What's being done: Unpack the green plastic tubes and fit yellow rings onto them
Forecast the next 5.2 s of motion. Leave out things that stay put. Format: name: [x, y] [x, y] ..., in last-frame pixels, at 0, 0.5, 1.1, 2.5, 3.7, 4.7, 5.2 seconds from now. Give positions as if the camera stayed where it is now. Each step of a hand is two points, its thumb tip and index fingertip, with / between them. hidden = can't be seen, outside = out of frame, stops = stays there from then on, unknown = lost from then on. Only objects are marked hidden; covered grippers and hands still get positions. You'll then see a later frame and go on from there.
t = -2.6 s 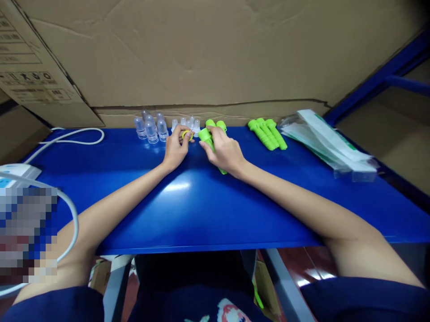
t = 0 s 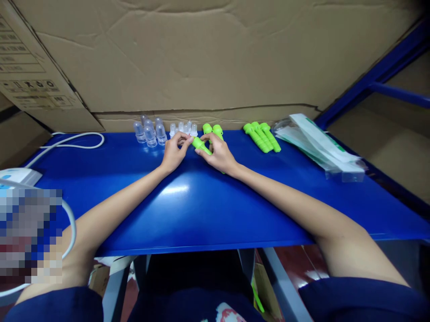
green plastic tube: [207, 152] [206, 151] [206, 153] [211, 159] stops
left hand: [195, 137]/[190, 141] [200, 144]/[194, 142] [194, 138]/[194, 137] [198, 144]/[200, 139] [198, 142]/[197, 141] [197, 142]/[196, 145] [196, 143]/[195, 146]
right hand: [196, 150]/[199, 141] [196, 150]/[199, 139] [195, 151]/[198, 142] [194, 155]/[190, 134] [194, 156]/[200, 141] [193, 155]/[203, 144] [194, 155]/[205, 144]

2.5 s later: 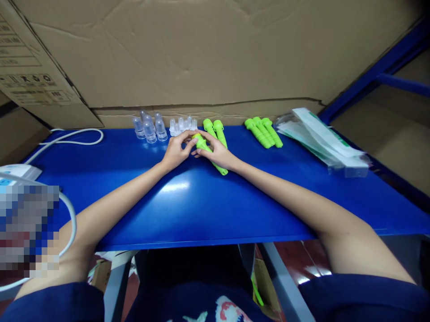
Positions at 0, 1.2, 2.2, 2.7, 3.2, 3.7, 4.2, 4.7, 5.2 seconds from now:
right hand: [194, 151]/[190, 129] [193, 151]/[199, 137] [192, 151]/[203, 139] [193, 150]/[205, 139] [192, 151]/[203, 140] [195, 150]/[193, 133] [196, 147]/[196, 127] [194, 145]/[196, 132] [194, 143]/[199, 135]

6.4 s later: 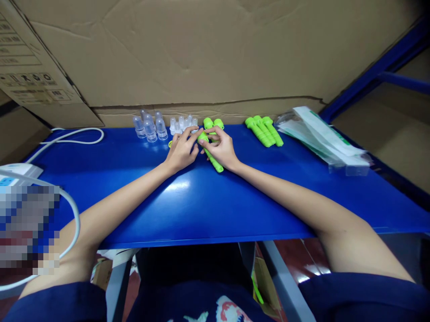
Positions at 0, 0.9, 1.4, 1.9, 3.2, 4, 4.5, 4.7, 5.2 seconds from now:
left hand: [196, 145]/[203, 130] [195, 144]/[200, 133] [194, 144]/[199, 133] [195, 145]/[199, 129] [196, 141]/[195, 143] [198, 141]/[199, 134] [198, 141]/[198, 139] [198, 141]/[199, 139] [198, 140]/[202, 129]
right hand: [195, 140]/[202, 134] [195, 142]/[202, 134] [194, 142]/[202, 135] [196, 140]/[205, 133] [197, 141]/[205, 135] [202, 136]/[207, 129] [201, 137]/[203, 131] [201, 137]/[202, 129] [205, 134]/[203, 125]

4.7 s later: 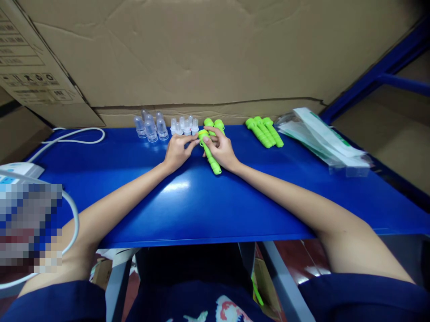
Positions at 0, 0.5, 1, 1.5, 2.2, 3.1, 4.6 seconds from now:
left hand: [198, 141]/[200, 139] [199, 140]/[202, 130] [198, 140]/[200, 131] [200, 140]/[197, 138] [205, 143]/[202, 141] [201, 141]/[199, 135] [206, 144]/[202, 139]

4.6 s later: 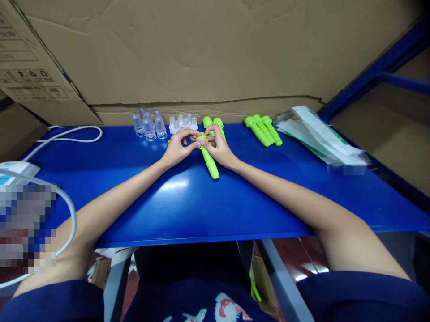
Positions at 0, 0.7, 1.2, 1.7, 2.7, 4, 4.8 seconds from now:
left hand: [204, 143]/[201, 137] [204, 141]/[198, 135] [205, 141]/[202, 135] [204, 142]/[202, 136] [198, 133]/[194, 134] [197, 140]/[197, 136] [202, 138]/[194, 132]
right hand: [198, 139]/[203, 136] [199, 138]/[205, 134] [199, 137]/[204, 134] [198, 138]/[206, 136] [194, 149]/[206, 133] [194, 149]/[205, 139] [195, 143]/[206, 135]

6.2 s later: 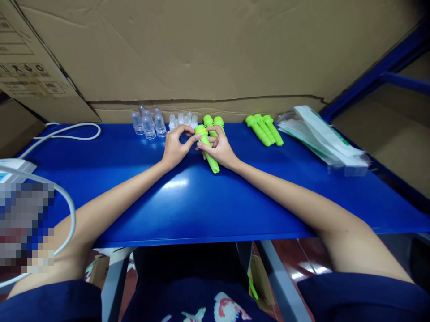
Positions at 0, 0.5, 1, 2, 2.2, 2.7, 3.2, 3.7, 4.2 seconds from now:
right hand: [193, 144]/[205, 133] [194, 142]/[206, 134] [197, 136]/[198, 139] [194, 141]/[197, 139] [193, 143]/[198, 139] [195, 138]/[197, 136] [194, 142]/[198, 139] [194, 141]/[202, 130] [201, 132]/[200, 131]

